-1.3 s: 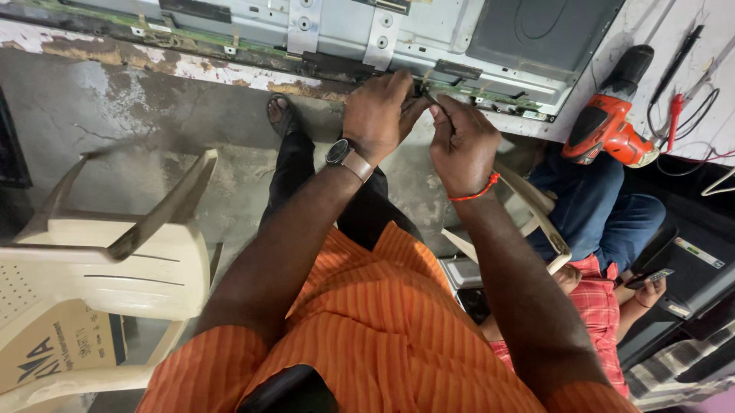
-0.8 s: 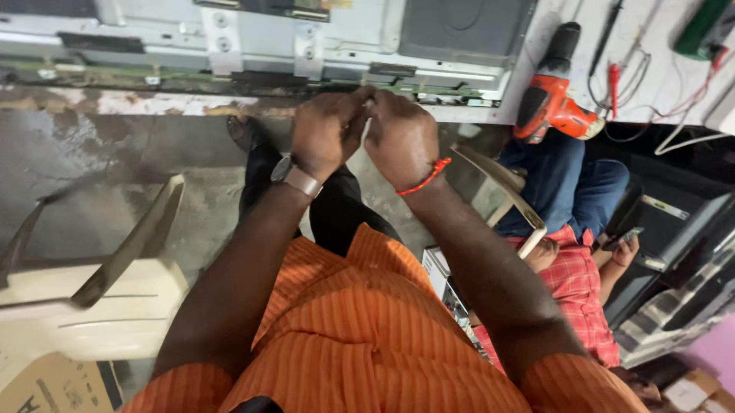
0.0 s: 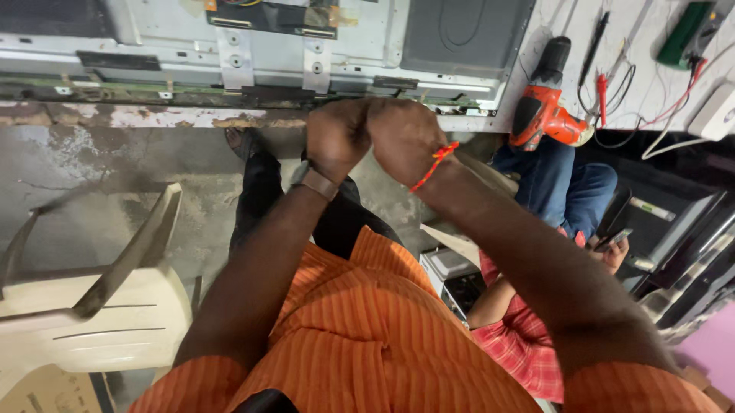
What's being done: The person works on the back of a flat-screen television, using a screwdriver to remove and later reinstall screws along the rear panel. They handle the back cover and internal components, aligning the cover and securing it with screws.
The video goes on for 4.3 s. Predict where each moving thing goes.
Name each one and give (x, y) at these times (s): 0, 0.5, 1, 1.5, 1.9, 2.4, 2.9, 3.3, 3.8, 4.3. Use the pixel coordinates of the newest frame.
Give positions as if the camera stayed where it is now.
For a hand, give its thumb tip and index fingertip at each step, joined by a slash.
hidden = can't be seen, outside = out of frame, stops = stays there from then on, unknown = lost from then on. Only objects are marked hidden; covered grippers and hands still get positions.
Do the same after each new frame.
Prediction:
left hand: (373, 116)/(378, 101) (371, 113)/(370, 107) (369, 119)/(376, 101) (372, 116)/(370, 103) (370, 113)/(364, 106) (358, 114)/(358, 101) (355, 113)/(351, 104) (355, 115)/(351, 105) (354, 117)/(349, 107) (352, 110)/(346, 107)
right hand: (386, 132)/(383, 119) (372, 123)/(386, 119) (382, 133)/(378, 113) (384, 134)/(383, 114) (368, 119)/(384, 111) (371, 122)/(377, 99) (363, 121)/(356, 97) (360, 120)/(353, 92) (368, 126)/(353, 95) (383, 134)/(374, 118)

